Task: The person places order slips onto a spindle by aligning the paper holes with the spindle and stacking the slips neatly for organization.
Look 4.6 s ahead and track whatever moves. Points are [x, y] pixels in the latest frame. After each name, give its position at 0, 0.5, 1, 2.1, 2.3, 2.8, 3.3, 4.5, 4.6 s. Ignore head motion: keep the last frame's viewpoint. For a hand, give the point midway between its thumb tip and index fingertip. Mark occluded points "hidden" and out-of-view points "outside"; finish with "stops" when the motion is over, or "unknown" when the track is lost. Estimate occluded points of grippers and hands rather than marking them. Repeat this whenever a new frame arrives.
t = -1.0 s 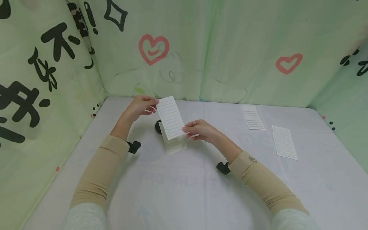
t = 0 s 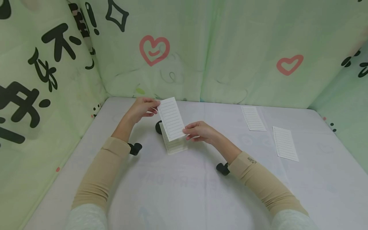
white lined order slip: [172, 119] [172, 119] [172, 121] [173, 134] stops
left hand: [166, 105] [167, 105] [166, 108] [167, 121] stops
right hand: [188, 130] [188, 131] [188, 132] [190, 144] [189, 145] [189, 146] [190, 146] [242, 113] [246, 113]

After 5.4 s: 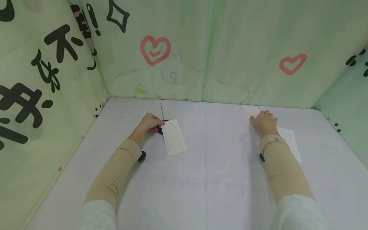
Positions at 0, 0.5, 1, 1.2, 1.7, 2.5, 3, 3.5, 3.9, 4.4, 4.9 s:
white lined order slip: [251, 114] [251, 114] [251, 114] [251, 114] [251, 114] [251, 114] [251, 114] [251, 114] [251, 122] [246, 122] [238, 116]
right hand: [261, 115] [260, 118] [260, 117] [260, 117] [260, 118] [260, 118] [260, 117] [259, 116] [262, 116] [258, 117] [251, 112]

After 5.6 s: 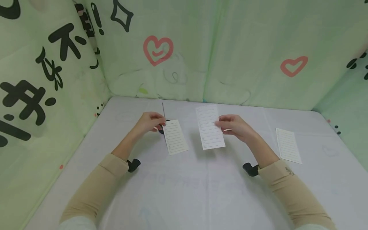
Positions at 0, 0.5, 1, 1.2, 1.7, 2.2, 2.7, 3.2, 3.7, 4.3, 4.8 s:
white lined order slip: [210, 128] [196, 142] [192, 145] [189, 143] [180, 126] [174, 117] [174, 116] [174, 116] [174, 117] [174, 117] [175, 124]
left hand: [171, 120] [186, 125] [184, 128] [182, 125] [173, 110] [167, 102] [166, 101] [167, 101] [168, 102] [169, 103] [169, 110]
right hand: [219, 123] [205, 136] [201, 138] [200, 139] [198, 137] [192, 129] [190, 128] [190, 128] [190, 128] [190, 129] [191, 134]

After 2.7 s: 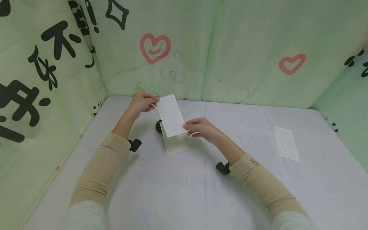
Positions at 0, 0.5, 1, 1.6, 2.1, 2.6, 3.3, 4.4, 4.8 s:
white lined order slip: [171, 116] [172, 115] [171, 116] [172, 117] [173, 123] [173, 129] [173, 133] stops
left hand: [164, 100] [165, 100] [165, 101] [167, 102] [166, 109] [167, 115] [167, 121] stops
right hand: [188, 127] [188, 127] [188, 127] [188, 128] [189, 133] [189, 139] [190, 143] [190, 144] [196, 137]

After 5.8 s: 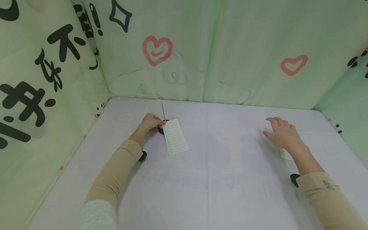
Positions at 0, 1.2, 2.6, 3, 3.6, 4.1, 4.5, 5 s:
white lined order slip: [286, 153] hidden hidden hidden hidden [234, 133] [217, 142] [206, 152]
left hand: [169, 123] [169, 123] [169, 123] [169, 123] [169, 123] [166, 117] [185, 127] [197, 137]

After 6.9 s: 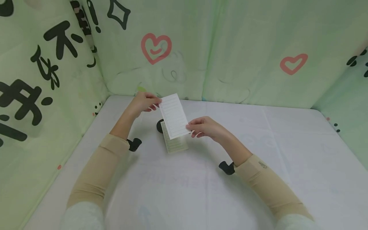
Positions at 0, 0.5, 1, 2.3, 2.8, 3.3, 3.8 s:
white lined order slip: [175, 116] [173, 114] [173, 114] [172, 115] [173, 122] [174, 129] [175, 132]
left hand: [166, 102] [165, 99] [165, 100] [167, 101] [167, 109] [167, 116] [169, 121]
right hand: [191, 127] [189, 126] [189, 126] [188, 127] [189, 133] [189, 138] [191, 141]

